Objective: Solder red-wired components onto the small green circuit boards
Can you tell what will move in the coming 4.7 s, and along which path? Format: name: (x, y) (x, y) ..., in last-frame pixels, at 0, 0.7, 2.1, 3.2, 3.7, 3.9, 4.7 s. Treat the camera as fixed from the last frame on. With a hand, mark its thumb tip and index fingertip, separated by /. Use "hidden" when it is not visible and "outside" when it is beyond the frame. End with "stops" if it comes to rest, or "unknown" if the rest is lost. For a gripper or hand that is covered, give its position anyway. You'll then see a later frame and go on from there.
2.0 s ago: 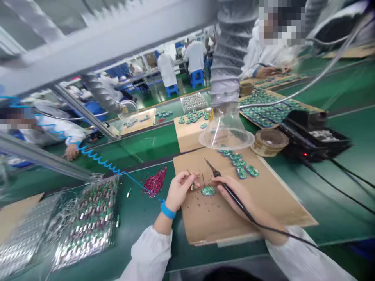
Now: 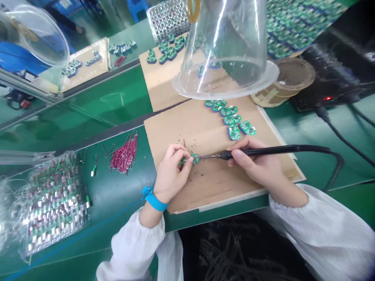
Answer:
black soldering iron: (247, 152) (246, 152) (250, 152) (252, 152) (248, 147) (238, 150) (206, 166)
small green circuit board: (195, 158) (195, 159) (195, 160) (196, 162) (155, 158) (74, 96) outside
silver and green wired component: (183, 161) (184, 162) (184, 162) (185, 163) (149, 154) (94, 114) hidden
left hand: (191, 159)/(191, 162) (191, 159)/(191, 163) (193, 161)/(192, 165) (192, 161)/(192, 164) (152, 157)/(156, 145) (101, 132)/(79, 113) (127, 141)/(128, 144)
right hand: (231, 151)/(233, 155) (232, 151)/(232, 154) (236, 149)/(235, 154) (237, 147)/(238, 153) (236, 146)/(229, 140) (224, 147)/(217, 143) (203, 163)/(187, 162)

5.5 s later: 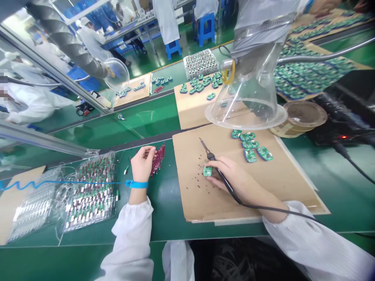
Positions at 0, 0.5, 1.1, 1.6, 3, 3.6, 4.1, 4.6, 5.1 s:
black soldering iron: (221, 175) (221, 175) (221, 172) (222, 173) (225, 173) (225, 173) (230, 171) (225, 176) (223, 172)
short red wire: hidden hidden hidden (166, 159) (206, 169) (210, 176) (214, 171) (210, 180) hidden
left hand: (154, 149)/(154, 149) (150, 148)/(149, 149) (150, 148)/(149, 147) (169, 151)/(166, 151) (212, 165)/(210, 165) (212, 165)/(209, 163) (213, 166)/(214, 170) (216, 177)/(211, 179) (152, 164)/(150, 167)
right hand: (210, 176)/(206, 167) (212, 175)/(206, 165) (212, 175)/(206, 165) (212, 175)/(206, 166) (211, 183)/(207, 165) (210, 183)/(208, 164) (213, 179)/(214, 161) (211, 185)/(208, 167) (213, 177)/(209, 164)

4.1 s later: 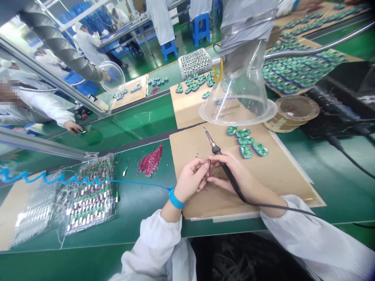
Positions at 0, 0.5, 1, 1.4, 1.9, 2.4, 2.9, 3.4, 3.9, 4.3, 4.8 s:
black soldering iron: (226, 168) (221, 173) (219, 169) (217, 170) (218, 170) (218, 170) (221, 164) (218, 170) (236, 167) (250, 163) (252, 169)
short red wire: (210, 169) (206, 177) hidden hidden hidden hidden hidden hidden hidden (199, 168) (200, 168)
left hand: (209, 163)/(210, 168) (212, 174)/(208, 177) (149, 164)/(148, 168) (143, 167)/(138, 161) (197, 159)/(197, 163) (199, 167)/(197, 170) (198, 166)/(197, 167) (199, 169)/(199, 172) (201, 170)/(200, 172) (202, 171)/(199, 176) (201, 171)/(199, 176)
right hand: (210, 177)/(209, 159) (208, 183)/(204, 165) (210, 175)/(205, 162) (210, 174)/(202, 162) (210, 170)/(203, 159) (206, 175)/(201, 160) (213, 166)/(208, 153) (210, 171)/(203, 158) (224, 164)/(220, 154) (234, 162)/(237, 154) (234, 166)/(238, 168)

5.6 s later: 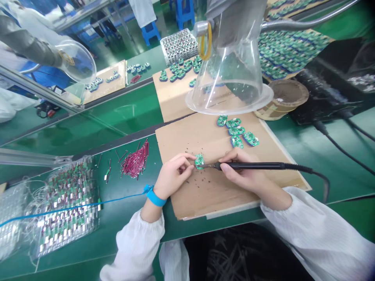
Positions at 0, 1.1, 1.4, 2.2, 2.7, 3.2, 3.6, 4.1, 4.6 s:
black soldering iron: (240, 165) (239, 167) (239, 167) (250, 162) (247, 164) (243, 167) stops
right hand: (220, 165)/(223, 164) (221, 167)/(223, 165) (220, 167)/(223, 165) (236, 156)/(237, 160) (232, 159)/(233, 161) (227, 165)/(232, 167) (224, 166)/(229, 167) stops

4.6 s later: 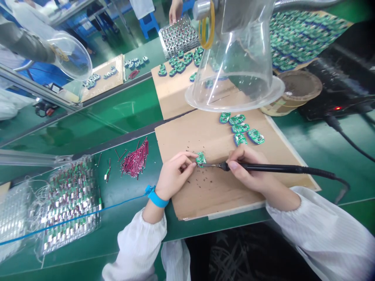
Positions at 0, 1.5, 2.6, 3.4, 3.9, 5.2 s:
black soldering iron: (248, 167) (246, 165) (249, 163) (250, 162) (260, 160) (248, 163)
short red wire: (192, 163) (192, 163) (192, 163) (191, 162) (184, 157) (190, 163)
left hand: (194, 164)/(192, 170) (194, 166)/(191, 172) (193, 166)/(191, 171) (193, 164)/(191, 168) (184, 157)/(185, 159) (190, 165)/(190, 170)
right hand: (226, 164)/(233, 166) (225, 162)/(231, 165) (231, 158)/(235, 161) (232, 156)/(236, 159) (246, 151)/(246, 153) (230, 162)/(232, 162)

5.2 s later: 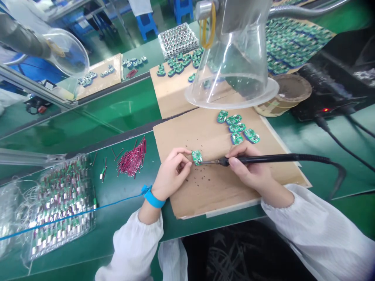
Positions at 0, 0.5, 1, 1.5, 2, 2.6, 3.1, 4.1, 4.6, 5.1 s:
black soldering iron: (245, 160) (240, 163) (242, 161) (240, 161) (242, 160) (240, 156) (240, 155) (247, 154) (248, 153) (253, 151)
left hand: (189, 164)/(189, 168) (188, 164)/(188, 169) (188, 164)/(188, 169) (188, 164)/(188, 169) (189, 164)/(188, 169) (189, 165)/(189, 169) (189, 164)/(189, 168) (175, 153)/(168, 168) (174, 154)/(164, 168) (185, 158)/(186, 151)
right hand: (227, 160)/(230, 160) (221, 163)/(224, 162) (224, 161)/(226, 160) (221, 162)/(224, 160) (223, 158)/(225, 158) (222, 155)/(225, 155) (222, 153)/(225, 154) (232, 151)/(233, 149) (232, 150)/(233, 146) (236, 150)/(238, 141)

